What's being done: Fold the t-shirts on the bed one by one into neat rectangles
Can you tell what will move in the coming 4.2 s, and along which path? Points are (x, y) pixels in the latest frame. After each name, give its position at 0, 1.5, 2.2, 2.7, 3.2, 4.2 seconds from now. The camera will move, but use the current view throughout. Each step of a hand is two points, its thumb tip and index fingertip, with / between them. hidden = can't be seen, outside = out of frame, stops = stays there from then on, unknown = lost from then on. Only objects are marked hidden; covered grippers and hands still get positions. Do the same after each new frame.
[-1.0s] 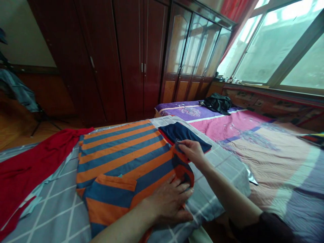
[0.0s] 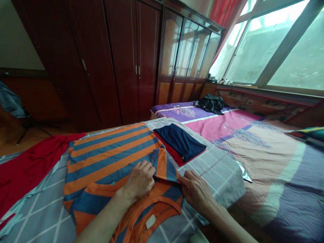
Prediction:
orange and blue striped t-shirt: (122, 172) (122, 173) (123, 172) (122, 173) (122, 173) (133, 177)
left hand: (149, 176)/(153, 176) (154, 180)/(163, 171) (155, 178)/(162, 170) (157, 178)/(162, 170) (155, 178)/(161, 170) outside
right hand: (185, 186)/(179, 185) (162, 149)/(164, 149) (163, 147)/(164, 144) (161, 171)/(161, 156) (162, 190)/(160, 166) (185, 185)/(172, 185)

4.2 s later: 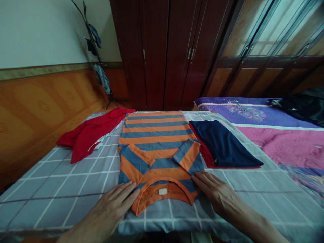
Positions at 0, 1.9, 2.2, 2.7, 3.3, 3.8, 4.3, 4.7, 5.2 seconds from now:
orange and blue striped t-shirt: (159, 154) (157, 145) (156, 148) (157, 146) stops
left hand: (117, 204)/(139, 192) (135, 124)/(139, 120) (138, 126)/(137, 122) (141, 123)/(144, 119) (147, 139)/(142, 130) (152, 134)/(148, 126) (147, 132)/(148, 128) (151, 135)/(147, 126) unknown
right hand: (207, 187)/(192, 179) (180, 122)/(179, 123) (178, 127)/(176, 125) (175, 123)/(174, 118) (163, 133)/(166, 125) (164, 132)/(166, 124) (155, 130)/(154, 127) (161, 133)/(162, 125) (158, 138)/(160, 129)

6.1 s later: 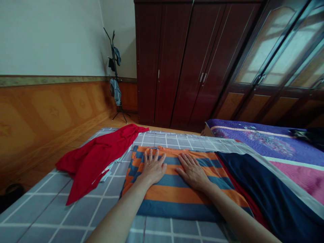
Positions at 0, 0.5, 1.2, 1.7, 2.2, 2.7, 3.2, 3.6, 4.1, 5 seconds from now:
orange and blue striped t-shirt: (175, 179) (175, 179) (175, 179) (175, 179) (175, 179) (175, 179) (179, 179) (179, 179) (179, 179) (182, 180)
left hand: (166, 164)/(165, 153) (166, 164)/(164, 153) (191, 197)/(189, 180) (209, 216)/(200, 184) (174, 213)/(168, 185) (157, 195)/(151, 173) (121, 206)/(119, 205) (121, 195)/(118, 204) (119, 205)/(118, 200) (168, 201)/(165, 175)
right hand: (178, 168)/(179, 156) (185, 191)/(184, 173) (194, 192)/(187, 176) (198, 190)/(190, 176) (197, 191)/(196, 175) (184, 201)/(183, 181) stops

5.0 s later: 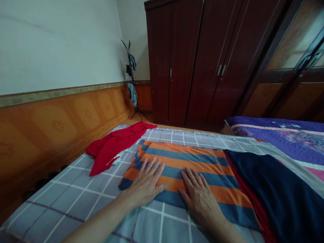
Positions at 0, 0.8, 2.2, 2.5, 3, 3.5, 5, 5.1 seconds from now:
orange and blue striped t-shirt: (181, 174) (181, 174) (169, 172) (169, 172) (164, 169) (164, 169) (170, 171) (169, 171)
left hand: (162, 186)/(163, 164) (152, 153)/(151, 144) (187, 195)/(192, 176) (187, 194)/(191, 177) (187, 194)/(191, 178) (186, 194)/(191, 177) (144, 164)/(147, 154) (144, 164)/(147, 154)
right hand: (179, 189)/(181, 173) (179, 189)/(180, 172) (210, 153)/(214, 157) (209, 150)/(214, 153) (195, 154)/(203, 146) (204, 183)/(208, 167) (233, 201)/(239, 210) (231, 198)/(237, 206)

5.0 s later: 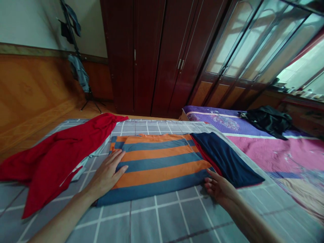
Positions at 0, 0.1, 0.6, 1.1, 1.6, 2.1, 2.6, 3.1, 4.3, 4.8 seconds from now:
orange and blue striped t-shirt: (156, 164) (156, 164) (153, 163) (133, 164) (131, 165) (132, 165) (131, 165) (137, 176) (137, 170) (145, 172)
left hand: (126, 165)/(125, 152) (126, 165)/(125, 152) (112, 150)/(114, 146) (109, 147)/(111, 146) (114, 150)/(113, 144) (111, 159)/(115, 146) (114, 159)/(109, 148) (111, 153)/(110, 150) (122, 146)/(126, 140) (157, 152)/(155, 141)
right hand: (205, 171)/(209, 176) (204, 169)/(207, 173) (199, 159)/(201, 156) (116, 175)/(111, 173) (112, 182)/(105, 181) (113, 197)/(104, 197) (165, 189)/(156, 189) (175, 192)/(168, 185) (148, 165)/(149, 146) (149, 163)/(151, 146)

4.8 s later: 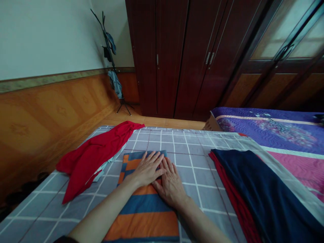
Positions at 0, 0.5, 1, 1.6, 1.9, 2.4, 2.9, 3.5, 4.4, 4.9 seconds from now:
left hand: (163, 170)/(163, 156) (150, 166)/(153, 155) (145, 162)/(144, 151) (137, 166)/(137, 154) (144, 180)/(145, 162) (136, 187)/(132, 168) (142, 213)/(134, 183) (133, 219)/(134, 192) (173, 178)/(177, 164) (164, 157)/(163, 147)
right hand: (153, 181)/(159, 161) (141, 183)/(147, 160) (158, 165)/(164, 150) (155, 168)/(158, 154) (154, 169)/(154, 155) (155, 168)/(159, 154) (147, 180)/(150, 162) (149, 228)/(147, 195) outside/(147, 221) outside/(148, 221)

